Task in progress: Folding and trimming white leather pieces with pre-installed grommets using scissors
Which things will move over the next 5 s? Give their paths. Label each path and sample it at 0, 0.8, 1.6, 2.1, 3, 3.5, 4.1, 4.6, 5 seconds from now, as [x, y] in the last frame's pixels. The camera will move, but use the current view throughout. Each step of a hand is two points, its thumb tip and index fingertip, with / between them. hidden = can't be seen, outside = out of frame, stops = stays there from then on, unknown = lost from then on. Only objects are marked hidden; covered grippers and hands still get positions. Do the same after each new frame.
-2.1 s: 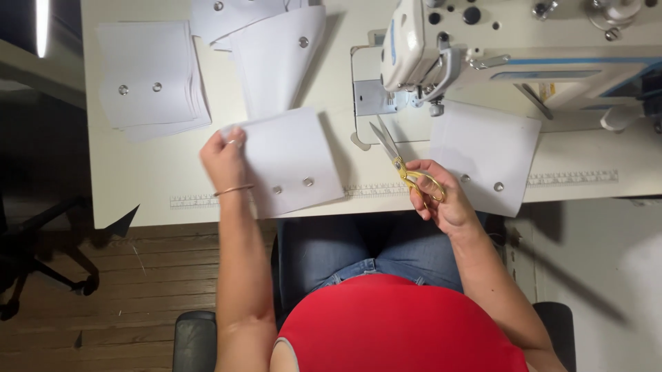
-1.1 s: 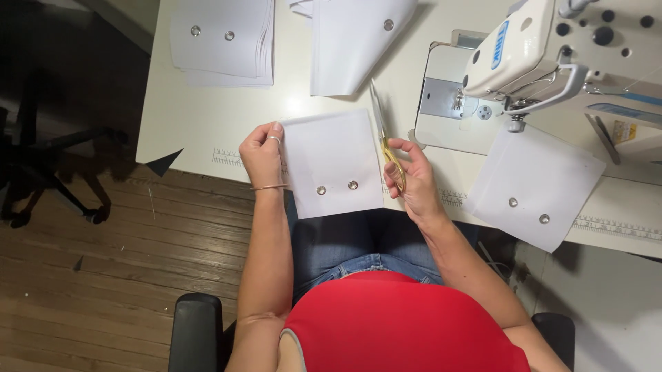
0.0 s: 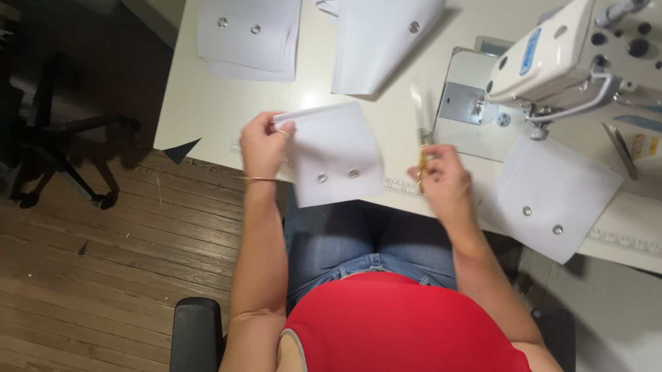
gold-handled scissors: [425, 139] [437, 126] [437, 126] [437, 126] [437, 126] [437, 126] [437, 126] [437, 126] [452, 141]
white leather piece with grommets: [333, 152] [523, 207] [528, 213] [405, 125] [247, 18] [241, 29] stops
thin stack of white leather pieces: [550, 196] [550, 196] [549, 183] [406, 114] hidden hidden hidden hidden hidden
folded white leather piece with grommets: [379, 41] [379, 41] [379, 41] [379, 41] [379, 41] [387, 42] [349, 142] [341, 161] [337, 162]
left hand: [293, 124]/[280, 114] [510, 159]/[510, 154] [515, 171]/[519, 157] [351, 119]/[355, 107] outside [358, 46]/[341, 20] [325, 137]/[335, 117] [338, 132]/[344, 118] [342, 127]/[351, 108]
right hand: [409, 170]/[424, 152] [580, 224]/[586, 210] [576, 201]/[600, 190] [430, 131]/[451, 117] [351, 126]/[351, 120] [361, 119]/[363, 117] [379, 115]/[387, 90] [418, 99]/[421, 94] [453, 177]/[462, 144]

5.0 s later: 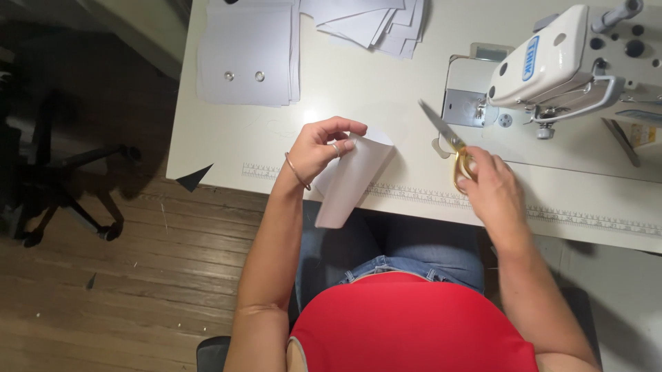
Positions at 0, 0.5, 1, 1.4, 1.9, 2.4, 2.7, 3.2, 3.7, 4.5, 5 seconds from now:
gold-handled scissors: [457, 147] [454, 166] [470, 180] [446, 177] [464, 151] [450, 137] [452, 139] [449, 143] [450, 140] [454, 143] [461, 171]
folded white leather piece with grommets: [352, 178] [360, 177] [369, 183] [379, 197] [391, 180] [405, 171] [283, 96] [246, 59] [239, 65] stops
white leather piece with grommets: [352, 7] [352, 7] [352, 7] [352, 7] [352, 7] [352, 7] [352, 7] [352, 7] outside [390, 184] [396, 194]
left hand: [356, 145]/[364, 126] [366, 146]/[372, 119] [385, 154]/[395, 124] [407, 174]/[423, 139] [396, 147]/[405, 134] [396, 124]/[394, 115] [255, 39]/[250, 40] [247, 3]/outside [346, 10]/outside [390, 142]/[386, 116] [391, 143]/[399, 136]
right hand: [465, 182]/[471, 150] [468, 204]/[461, 176] [477, 222]/[478, 184] [472, 218]/[463, 179] [472, 196]/[476, 158] [454, 177]/[458, 154] [452, 175]/[458, 153] [456, 170]/[456, 151] [457, 169]/[459, 150] [458, 175]/[470, 150] [482, 200]/[479, 177]

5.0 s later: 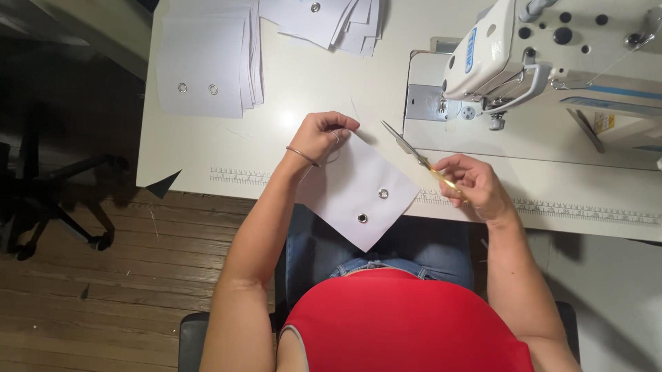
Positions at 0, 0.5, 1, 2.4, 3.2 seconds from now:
gold-handled scissors: [425, 163] [402, 167] [413, 147] [364, 135] [389, 120]
white leather piece with grommets: [358, 189] [364, 190] [353, 185] [203, 64] [197, 57]
left hand: [348, 139]/[356, 131] [357, 156]/[366, 127] [355, 139]/[364, 105] [171, 44]/[161, 43] [350, 24]/[344, 9]
right hand: [439, 191]/[436, 168] [426, 200]/[413, 161] [414, 187]/[416, 147] [371, 169]/[377, 143] [385, 157]/[395, 135]

